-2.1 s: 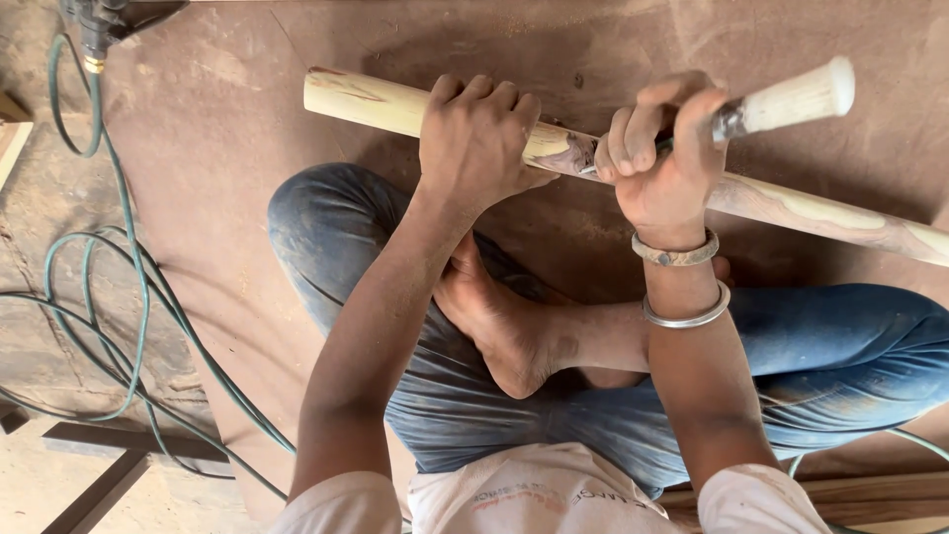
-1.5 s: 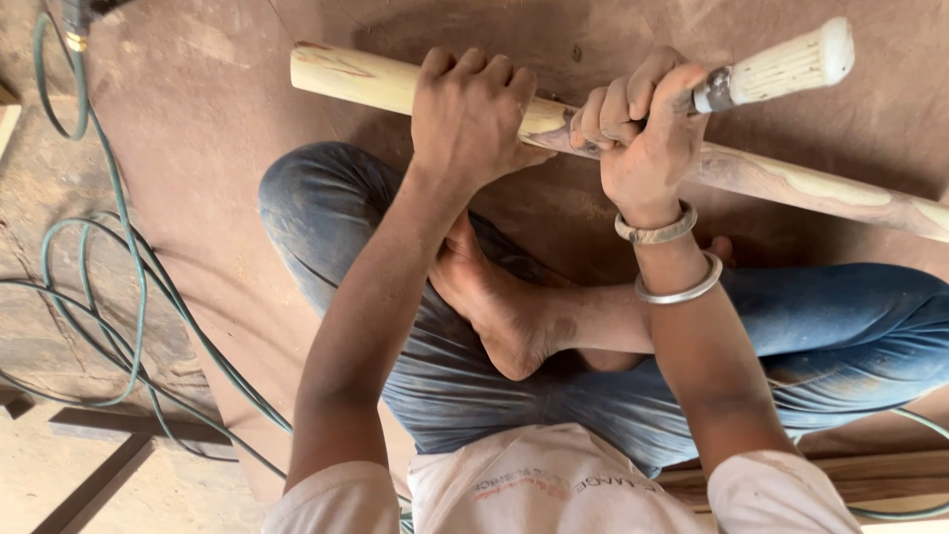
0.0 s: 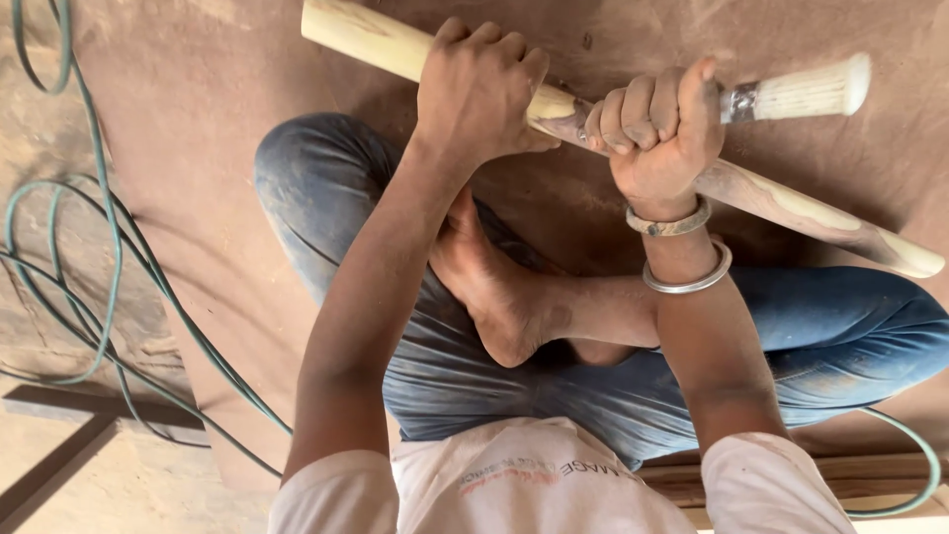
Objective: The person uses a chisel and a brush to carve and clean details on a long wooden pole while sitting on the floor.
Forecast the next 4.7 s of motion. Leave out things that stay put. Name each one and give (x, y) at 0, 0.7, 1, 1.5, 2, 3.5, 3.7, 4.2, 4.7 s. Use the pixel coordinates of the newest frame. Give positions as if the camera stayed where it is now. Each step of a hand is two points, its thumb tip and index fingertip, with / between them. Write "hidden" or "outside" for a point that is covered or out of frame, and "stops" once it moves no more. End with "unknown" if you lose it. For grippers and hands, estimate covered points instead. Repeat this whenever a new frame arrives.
long pale wooden piece with a dark knot: (608, 136) (609, 125) (630, 133) (679, 143) (685, 165) (655, 131) (647, 130) (635, 122) (627, 119)
chisel with a white handle: (727, 105) (712, 75) (752, 64) (595, 157) (600, 157) (757, 43) (745, 10) outside outside
left hand: (548, 140)/(516, 83) (550, 132)/(522, 62) (542, 123)/(533, 59) (545, 101)/(544, 57) (530, 102)/(544, 78) (567, 124)/(546, 64) (566, 124)/(545, 65) (559, 125)/(542, 74) (571, 122)/(546, 72)
right hand: (720, 64)/(671, 135) (684, 46)/(680, 129) (696, 54)/(673, 97) (608, 153)/(604, 126) (614, 164)/(609, 137) (684, 41)/(680, 19) (676, 13)/outside outside outside

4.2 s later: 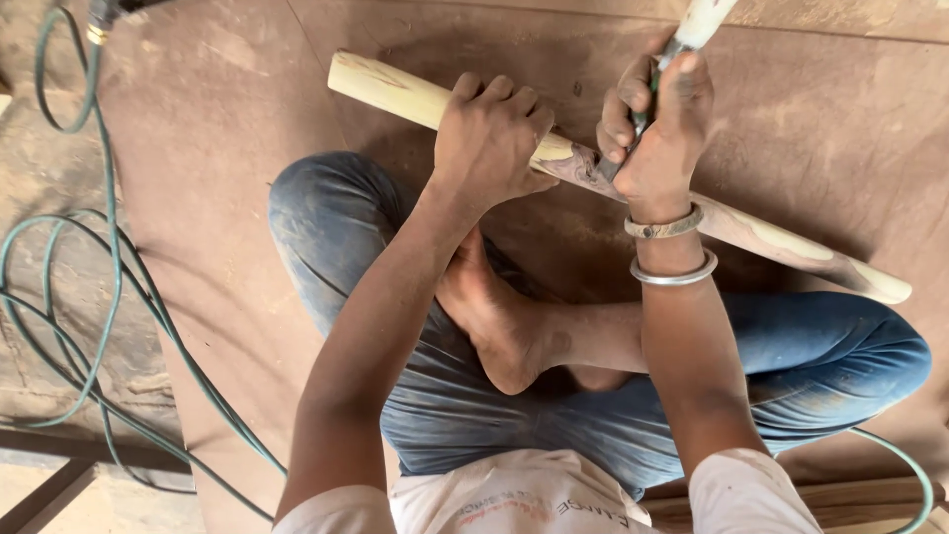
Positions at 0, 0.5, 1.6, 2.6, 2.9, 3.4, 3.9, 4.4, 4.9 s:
long pale wooden piece with a dark knot: (611, 178) (604, 178) (588, 177) (590, 179) (588, 172) (584, 174) (579, 171) (627, 188) (627, 188)
chisel with a white handle: (664, 62) (666, 52) (612, 74) (619, 73) (662, 87) (622, 73) (665, 104) (769, 128) (742, 141)
left hand: (543, 177)/(528, 134) (554, 175)/(532, 132) (544, 173)/(530, 121) (546, 176)/(536, 114) (539, 174)/(527, 113) (540, 172)/(527, 111) (540, 176)/(529, 118) (589, 181)/(603, 173) (608, 292)/(601, 275)
right hand: (689, 58)/(649, 46) (696, 50)/(644, 42) (643, 83)/(598, 99) (637, 84)/(603, 95) (712, 85)/(644, 84) (620, 87)/(598, 42) (708, 104)/(654, 105) (769, 145)/(745, 121) (738, 148)/(737, 101)

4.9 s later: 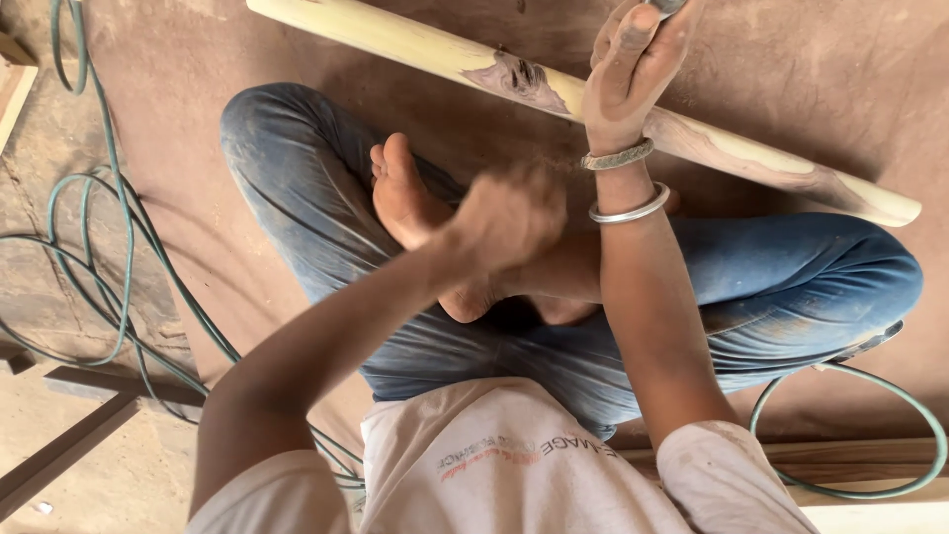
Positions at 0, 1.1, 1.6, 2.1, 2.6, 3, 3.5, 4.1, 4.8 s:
long pale wooden piece with a dark knot: (575, 99) (575, 99) (562, 75) (563, 67) (558, 70) (554, 75) (560, 66) (548, 83) (557, 77)
chisel with a white handle: (663, 7) outside outside outside (632, 4) (572, 45) (616, 7) (603, 8) outside
left hand: (551, 207)/(544, 190) (550, 129)/(521, 113) (491, 74)/(488, 11) (494, 74)/(490, 7) (494, 75)/(487, 10) (490, 68)/(494, 23) (487, 58)/(496, 8) (487, 79)/(485, 32) (498, 85)/(490, 22)
right hand: (650, 11)/outside outside outside/(624, 4) outside (612, 2)/outside (549, 59)/(550, 46) (624, 9)/(607, 9) (589, 3)/(583, 20) (607, 11)/(593, 24)

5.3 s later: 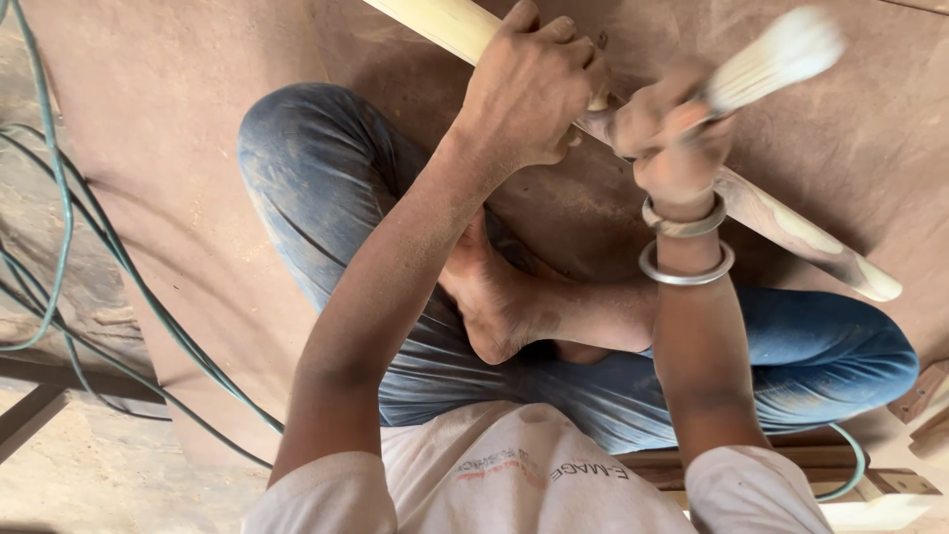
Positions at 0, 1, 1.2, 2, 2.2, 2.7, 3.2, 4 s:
long pale wooden piece with a dark knot: (611, 125) (614, 109) (608, 113) (617, 119) (619, 117) (620, 120) (609, 119) (630, 129)
chisel with a white handle: (709, 101) (739, 102) (694, 84) (771, 88) (805, 124) (769, 124) (773, 111) (822, 96)
left hand: (564, 130)/(579, 83) (561, 109)/(578, 66) (578, 96)/(594, 57) (570, 116)/(592, 72) (566, 116)/(587, 72) (572, 98)/(597, 66) (567, 119)/(586, 76) (603, 141)/(634, 122)
right hand: (691, 119)/(660, 113) (714, 93)/(691, 97) (666, 75)/(661, 94) (758, 98)/(729, 100) (811, 121)/(760, 124) (753, 106)/(725, 112) (756, 115)/(717, 117) (851, 87)/(787, 95)

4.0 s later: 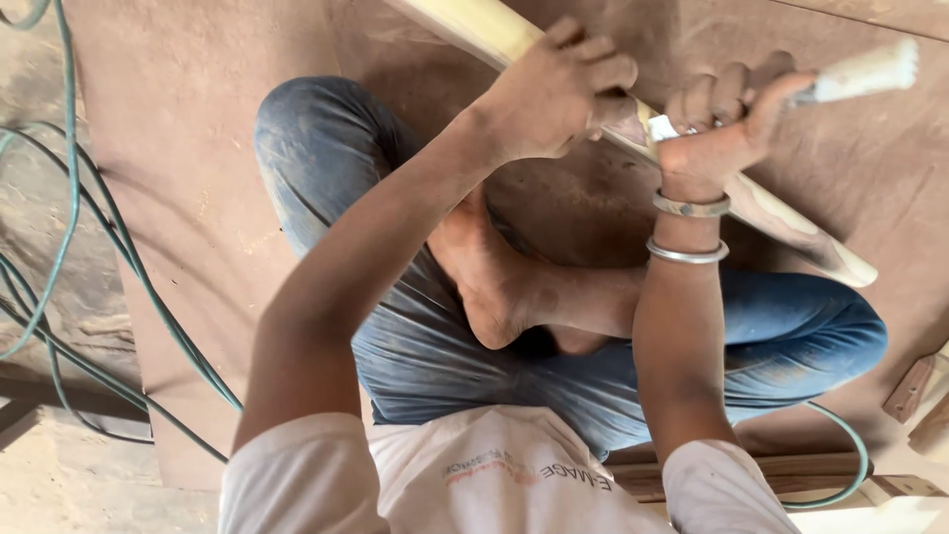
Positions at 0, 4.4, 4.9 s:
chisel with a white handle: (786, 96) (742, 118) (782, 113)
right hand: (810, 87)/(757, 97) (740, 98)/(699, 120) (795, 107)/(729, 125)

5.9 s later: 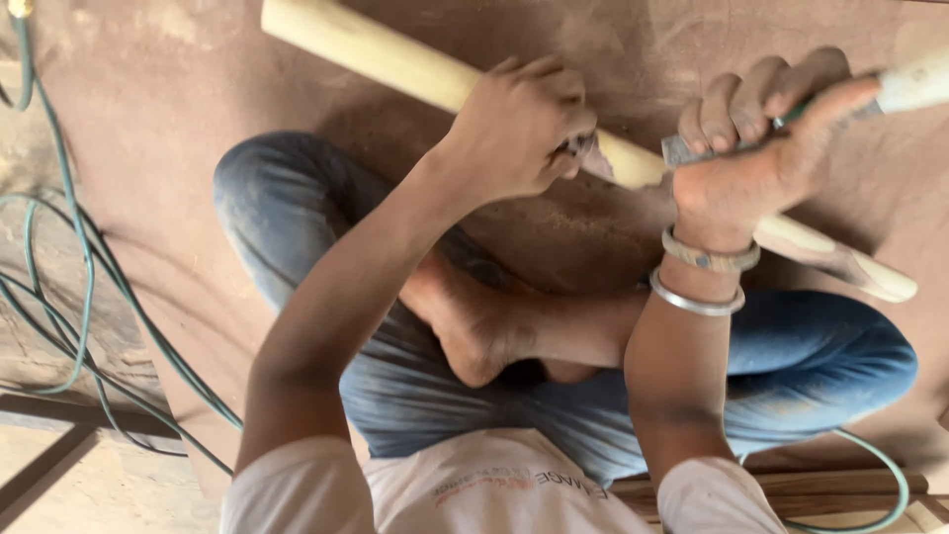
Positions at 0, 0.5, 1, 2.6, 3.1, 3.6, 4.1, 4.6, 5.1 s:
long pale wooden piece with a dark knot: (596, 151) (583, 148) (575, 147) hidden hidden (598, 112) (653, 174) (652, 224) (659, 218)
chisel with a white handle: (830, 107) (800, 136) (747, 127) (705, 105) (664, 133) (664, 123) (689, 172) (850, 288) (786, 281)
left hand: (574, 161)/(575, 131) (538, 147)/(546, 98) (544, 137)/(543, 118) unknown
right hand: (875, 107)/(771, 128) (863, 138)/(767, 157) (817, 125)/(713, 146) (719, 99)/(709, 77) (674, 126)/(667, 98) (675, 116)/(666, 87) (710, 151)/(695, 148) (917, 284)/(858, 259) (863, 274)/(806, 261)

